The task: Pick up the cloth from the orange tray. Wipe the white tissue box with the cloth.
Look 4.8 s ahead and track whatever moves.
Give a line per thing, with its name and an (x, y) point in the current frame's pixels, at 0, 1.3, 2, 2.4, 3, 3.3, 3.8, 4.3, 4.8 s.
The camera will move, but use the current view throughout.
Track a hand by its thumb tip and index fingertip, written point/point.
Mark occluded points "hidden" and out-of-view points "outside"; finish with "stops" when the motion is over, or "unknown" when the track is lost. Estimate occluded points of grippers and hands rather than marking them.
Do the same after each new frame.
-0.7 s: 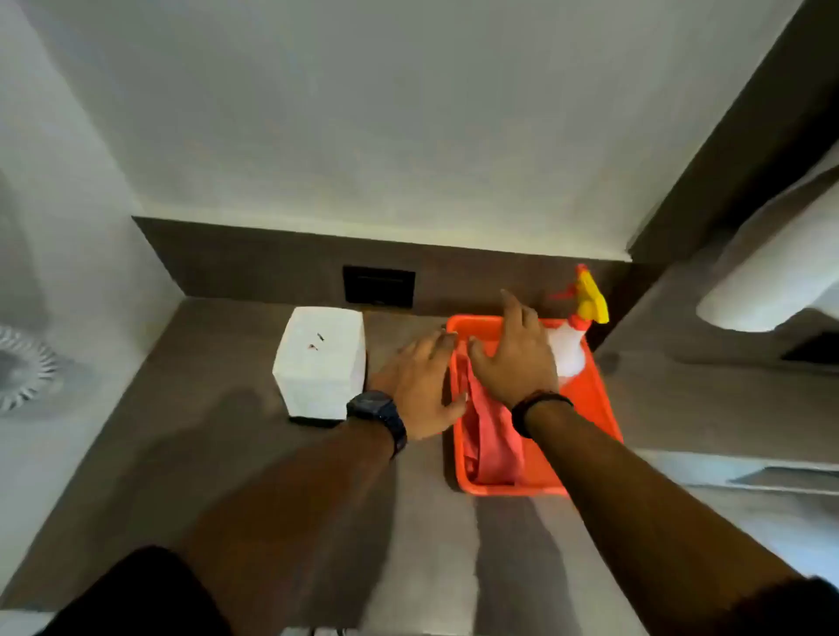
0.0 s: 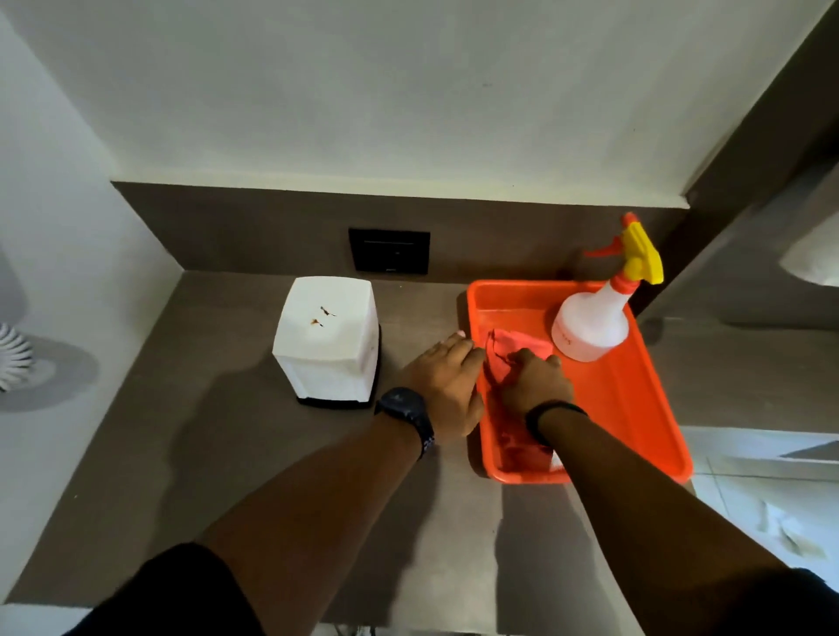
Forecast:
coral-red cloth: (514, 374) (371, 327) (368, 339) (363, 318) (272, 270) (262, 288) (279, 284) (289, 291) (401, 277)
white tissue box: (329, 341) (326, 344) (327, 346) (327, 344) (308, 351) (305, 355) (312, 353) (319, 348) (308, 327)
left hand: (475, 395)/(476, 351) (337, 376)/(343, 280) (338, 374)/(341, 275) (340, 372)/(339, 277) (314, 371)/(306, 277) (322, 365)/(326, 306) (328, 363)/(322, 297) (335, 362)/(329, 305) (345, 331)/(262, 299)
right hand: (500, 376)/(510, 357) (380, 334)/(379, 318) (382, 338)/(379, 327) (381, 330)/(368, 319) (317, 307)/(313, 285) (306, 321)/(305, 315) (322, 313)/(321, 304) (333, 319)/(335, 309) (424, 276)/(423, 282)

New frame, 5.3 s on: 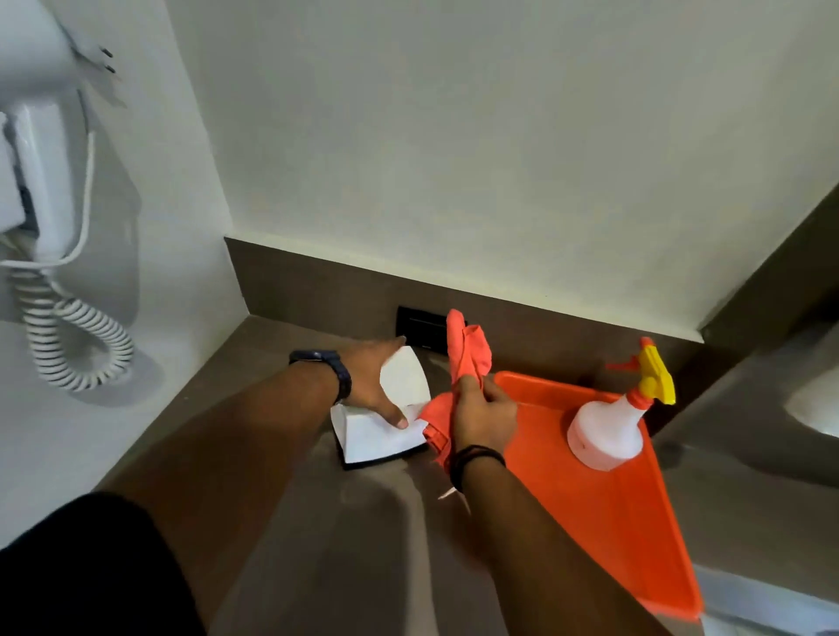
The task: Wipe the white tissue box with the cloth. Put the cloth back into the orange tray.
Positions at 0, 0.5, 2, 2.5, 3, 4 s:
coral-red cloth: (459, 376) (461, 400) (394, 406) (395, 391) (390, 407) (536, 448)
white tissue box: (383, 409) (349, 406) (348, 407) (347, 405) (346, 406) (342, 397)
left hand: (406, 421)/(395, 339) (376, 430)/(369, 330) (354, 436)/(373, 351) (359, 430)/(373, 337) (355, 434)/(373, 349) (506, 460)/(508, 407)
right hand: (466, 380)/(454, 396) (464, 405)/(451, 400) (389, 402)/(384, 399) (391, 394)/(385, 388) (387, 400)/(389, 397) (517, 477)/(531, 470)

